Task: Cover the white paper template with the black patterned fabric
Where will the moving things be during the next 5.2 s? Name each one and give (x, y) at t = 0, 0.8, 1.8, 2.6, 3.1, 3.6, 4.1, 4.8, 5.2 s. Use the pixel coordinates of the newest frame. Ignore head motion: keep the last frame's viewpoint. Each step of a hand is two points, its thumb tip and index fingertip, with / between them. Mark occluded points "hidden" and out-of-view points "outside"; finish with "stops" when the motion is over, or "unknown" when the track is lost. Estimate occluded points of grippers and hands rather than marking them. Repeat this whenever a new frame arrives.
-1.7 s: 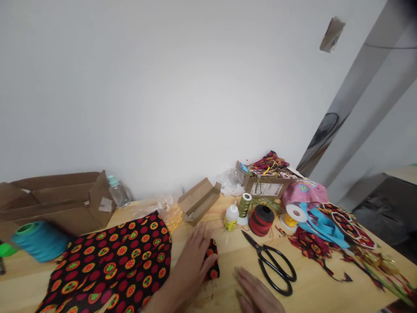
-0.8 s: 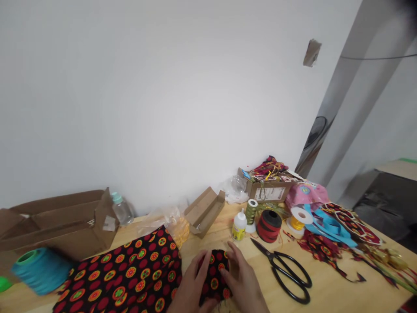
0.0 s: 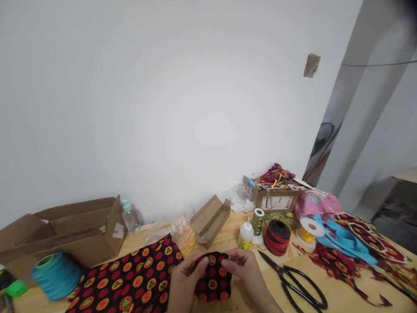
small black patterned fabric piece with white paper template: (212, 276) (213, 293) (210, 302) (217, 306) (217, 306) (216, 305) (216, 303) (211, 295) (217, 294)
left hand: (209, 261)/(208, 254) (208, 264)/(212, 269) (206, 272)/(211, 267) (206, 268)/(215, 282) (213, 278)/(216, 272) (208, 271)/(211, 285) (210, 270)/(213, 285) (206, 266)/(209, 267) (209, 269)/(216, 266)
right hand: (221, 262)/(222, 259) (219, 273)/(223, 271) (217, 279)/(219, 274) (218, 274)/(224, 278) (219, 276)/(225, 279) (218, 278)/(223, 279) (217, 277)/(222, 278) (218, 270)/(221, 278) (223, 265)/(227, 272)

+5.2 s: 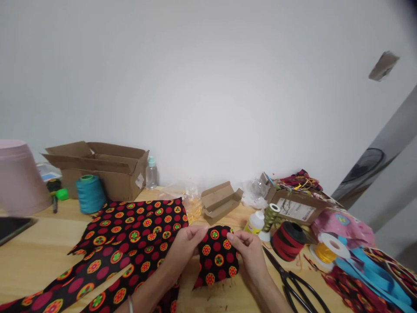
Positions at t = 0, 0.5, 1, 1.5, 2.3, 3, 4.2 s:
small black patterned fabric piece with white paper template: (216, 256) (214, 256) (213, 260) (213, 276) (214, 244) (220, 234) (215, 230)
left hand: (214, 230)/(219, 234) (210, 230)/(210, 245) (214, 233)/(215, 238) (218, 242)/(219, 252) (214, 238)/(215, 231) (218, 245)/(219, 239) (214, 234)/(218, 236)
right hand: (227, 234)/(229, 244) (225, 237)/(227, 246) (221, 240)/(224, 249) (217, 242)/(220, 252) (223, 238)/(220, 236) (216, 244)/(220, 239) (226, 237)/(223, 223)

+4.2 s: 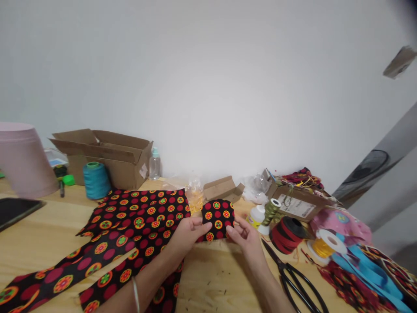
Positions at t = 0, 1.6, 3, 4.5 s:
small black patterned fabric piece with white paper template: (217, 221) (225, 222) (234, 233) (226, 259)
left hand: (216, 224)/(219, 226) (225, 228)/(210, 241) (230, 239)/(232, 240) (229, 240)/(233, 236)
right hand: (227, 227)/(225, 215) (236, 254)/(236, 249) (279, 275)/(280, 250) (231, 238)/(231, 237)

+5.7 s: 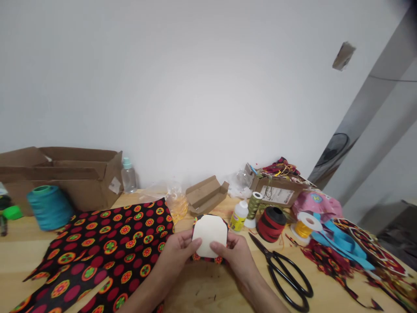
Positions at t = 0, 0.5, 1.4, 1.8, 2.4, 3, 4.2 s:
small black patterned fabric piece with white paper template: (210, 237) (208, 233) (212, 247) (211, 252) (209, 260) (209, 261) (213, 253)
left hand: (208, 240)/(214, 234) (205, 237)/(210, 228) (211, 251)/(215, 242) (210, 247)/(213, 243) (209, 244)/(212, 248) (210, 246)/(214, 242) (209, 246)/(211, 233)
right hand: (212, 242)/(209, 231) (208, 248)/(210, 249) (213, 245)/(211, 235) (211, 246)/(212, 249) (214, 241)/(215, 254) (212, 244)/(210, 244) (220, 236)/(219, 233)

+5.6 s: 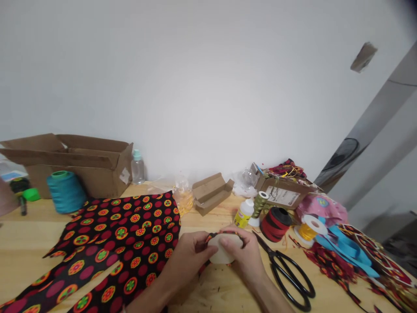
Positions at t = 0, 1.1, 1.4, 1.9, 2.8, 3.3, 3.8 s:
small black patterned fabric piece with white paper template: (222, 249) (209, 231) (205, 235) (200, 236) (202, 235) (201, 227) (196, 234)
left hand: (218, 247)/(217, 253) (214, 236)/(214, 229) (210, 230)/(210, 220) (209, 228)/(210, 217) (208, 232)/(209, 222) (208, 225)/(211, 223) (207, 231)/(210, 229)
right hand: (223, 240)/(222, 233) (215, 240)/(221, 248) (215, 245)/(211, 237) (215, 247)/(212, 238) (218, 235)/(216, 231) (217, 234)/(213, 225) (215, 236)/(208, 227)

